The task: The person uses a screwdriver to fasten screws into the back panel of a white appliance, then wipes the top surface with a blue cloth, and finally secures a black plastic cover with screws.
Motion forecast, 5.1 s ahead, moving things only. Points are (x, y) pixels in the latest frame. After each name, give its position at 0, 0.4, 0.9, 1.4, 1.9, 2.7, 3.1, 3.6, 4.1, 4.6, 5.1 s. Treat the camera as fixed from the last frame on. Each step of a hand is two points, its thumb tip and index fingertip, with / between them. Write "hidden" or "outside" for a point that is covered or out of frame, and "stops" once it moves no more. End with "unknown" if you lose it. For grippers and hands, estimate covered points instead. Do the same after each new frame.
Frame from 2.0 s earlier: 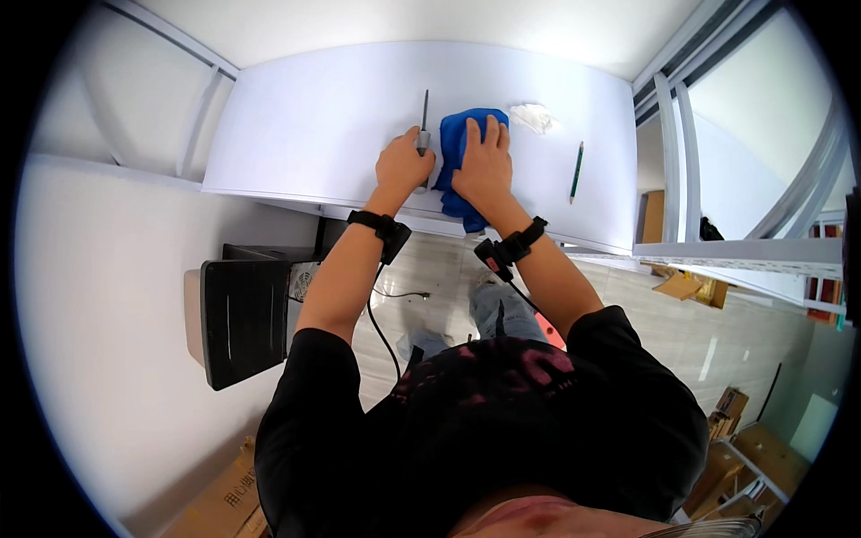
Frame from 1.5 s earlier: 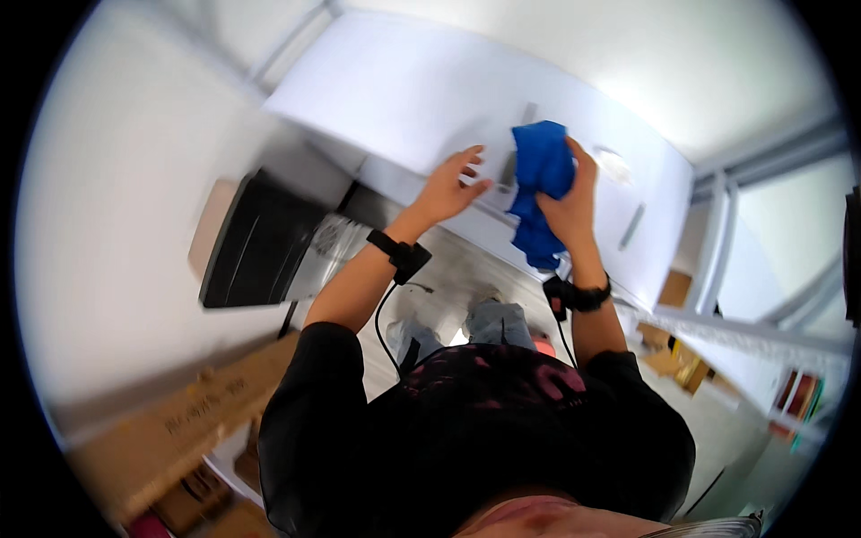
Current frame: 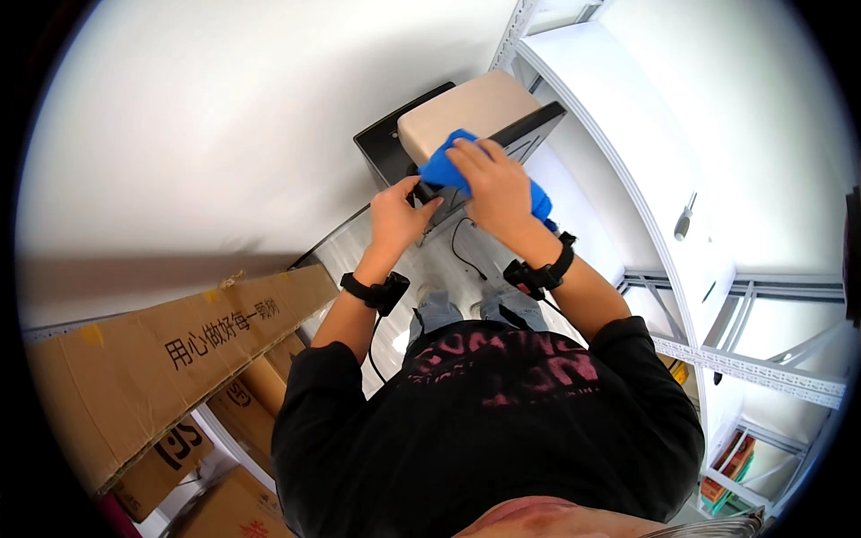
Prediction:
blue cloth: (457, 164) (457, 173) (550, 111) (523, 122) (451, 155) (478, 96) (469, 107) (449, 98) (468, 125) (507, 107) (524, 103)
left hand: (433, 204)/(422, 186) (432, 203)/(422, 186) (420, 206)/(411, 187) (420, 206)/(414, 185) (430, 202)/(420, 187) (435, 190)/(420, 193) (432, 188)/(421, 193) (429, 189)/(414, 196) (426, 188)/(418, 192) (419, 191)/(412, 196) (430, 187)/(425, 192)
right hand: (474, 185)/(454, 156) (482, 191)/(456, 160) (566, 119)/(556, 93) (538, 136)/(519, 109) (473, 170)/(449, 143) (501, 109)/(479, 85) (492, 122)/(470, 97) (462, 109)/(447, 88) (482, 140)/(460, 117) (522, 124)/(508, 95) (541, 115)/(531, 90)

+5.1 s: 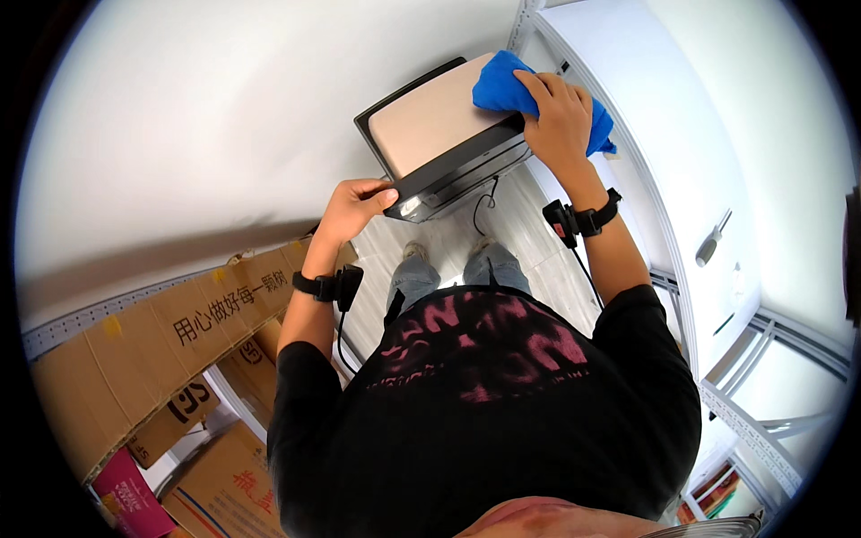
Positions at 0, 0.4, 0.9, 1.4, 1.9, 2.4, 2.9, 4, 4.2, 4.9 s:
blue cloth: (514, 90) (416, 135) (345, 199) (359, 197) (518, 91) (550, 82) (549, 74) (541, 93) (547, 93) (522, 86)
left hand: (397, 190)/(399, 190) (398, 190)/(404, 184) (389, 209)/(394, 182) (390, 209)/(396, 197) (392, 210)/(399, 196) (426, 178)/(417, 156) (490, 155)/(493, 112) (508, 112)/(478, 78) stops
right hand: (538, 105)/(522, 75) (447, 155)/(417, 123) (378, 223)/(340, 193) (395, 216)/(355, 191) (533, 114)/(529, 80) (558, 98)/(569, 65) (562, 93)/(561, 53) (550, 121)/(539, 75) (556, 116)/(541, 76) (527, 97)/(508, 73)

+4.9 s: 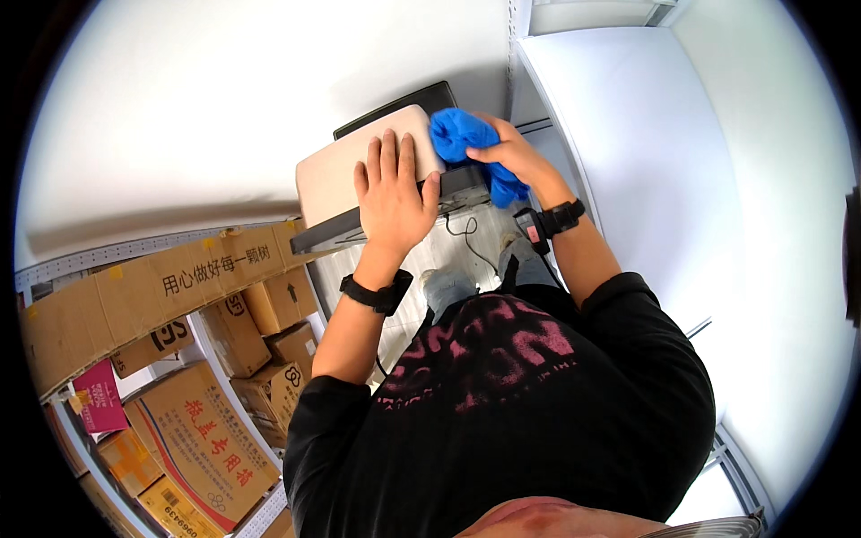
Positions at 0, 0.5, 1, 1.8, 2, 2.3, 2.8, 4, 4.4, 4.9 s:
blue cloth: (465, 139) (470, 149) (472, 146) (474, 144) (475, 138) (442, 157) (404, 198) (322, 216) (361, 220) (378, 237)
left hand: (433, 173)/(405, 136) (432, 174)/(407, 136) (432, 171)/(409, 135) (434, 170)/(410, 134) (435, 169)/(411, 134) (427, 177)/(412, 141) (305, 235)/(307, 219) (281, 238)/(289, 212) (274, 249)/(261, 219) (310, 241)/(307, 228)
right hand: (464, 153)/(456, 122) (468, 160)/(461, 133) (474, 163)/(472, 137) (478, 149)/(478, 137) (476, 145)/(476, 130) (448, 173)/(445, 137) (402, 206)/(371, 184) (319, 261)/(304, 251) (356, 256)/(352, 244) (371, 253)/(365, 241)

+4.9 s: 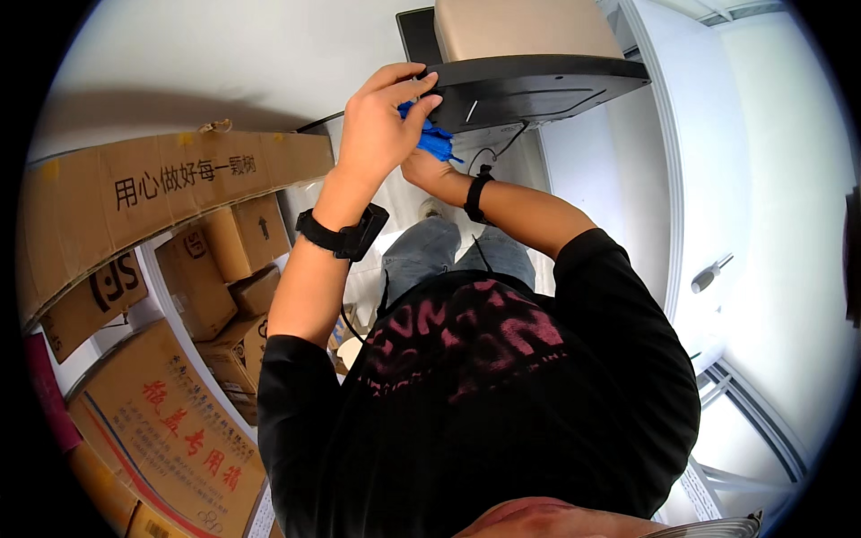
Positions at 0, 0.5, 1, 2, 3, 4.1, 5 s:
blue cloth: (430, 140) (450, 166) (645, 89) (664, 91) (577, 105) (695, 256) (738, 232)
left hand: (430, 96)/(433, 77) (425, 88)/(428, 72) (429, 90)/(431, 75) (414, 88)/(400, 50) (410, 89)/(390, 44) (537, 119)/(541, 91) (712, 207)/(697, 191)
right hand: (420, 157)/(411, 144) (441, 213)/(427, 213) (621, 95)/(617, 56) (625, 85)/(630, 51) (503, 100)/(487, 62) (689, 237)/(690, 222) (715, 254)/(724, 254)

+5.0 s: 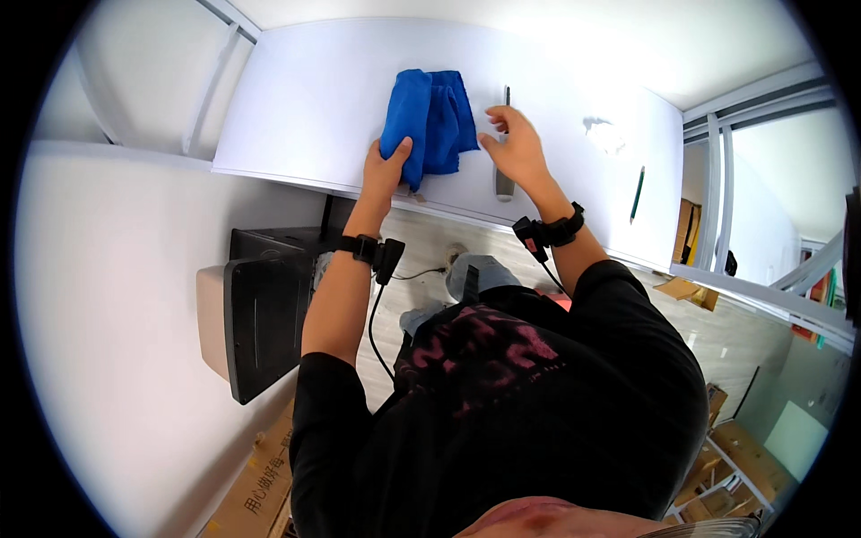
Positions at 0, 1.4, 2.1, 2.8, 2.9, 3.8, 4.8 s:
blue cloth: (428, 124) (416, 140) stops
gray-handled screwdriver: (504, 159) (298, 346) (295, 350) (294, 352) (295, 352) (295, 353) (287, 359)
left hand: (409, 141)/(402, 141) (254, 334)/(265, 315) (252, 326)/(261, 316) (251, 327)/(260, 317) (252, 327)/(261, 318) (250, 327)/(259, 317) (254, 339)/(223, 325)
right hand: (481, 138)/(493, 114) (327, 348)/(308, 325) (310, 353)/(308, 339) (310, 350)/(305, 341) (312, 349)/(307, 340) (310, 350)/(304, 341) (303, 355)/(302, 341)

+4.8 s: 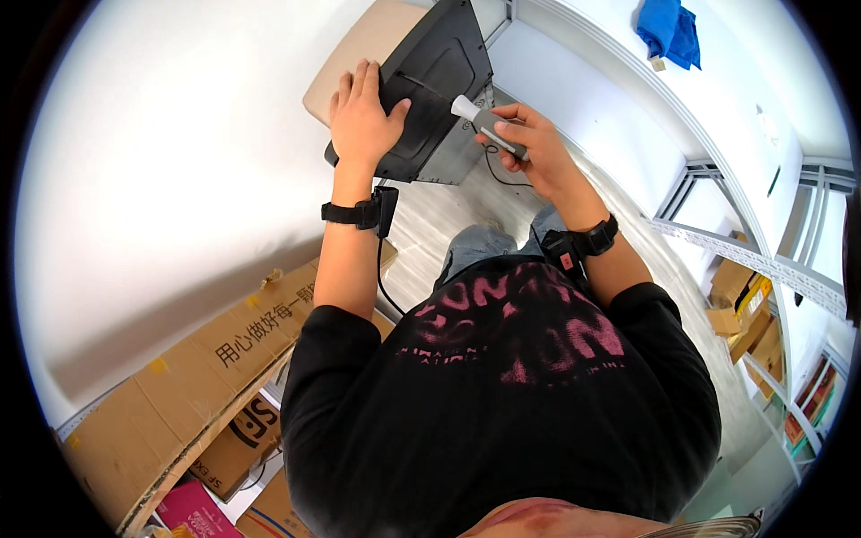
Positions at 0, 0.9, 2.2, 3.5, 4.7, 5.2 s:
left hand: (404, 101)/(374, 64) (418, 98)/(377, 66) (397, 97)/(381, 73) (397, 99)/(381, 74) (408, 98)/(427, 90) (401, 92)/(418, 79)
right hand: (499, 126)/(491, 118) (488, 148)/(488, 125) (487, 145)/(482, 126) (480, 157)/(477, 137) (491, 138)/(478, 125) (493, 137)/(479, 125)

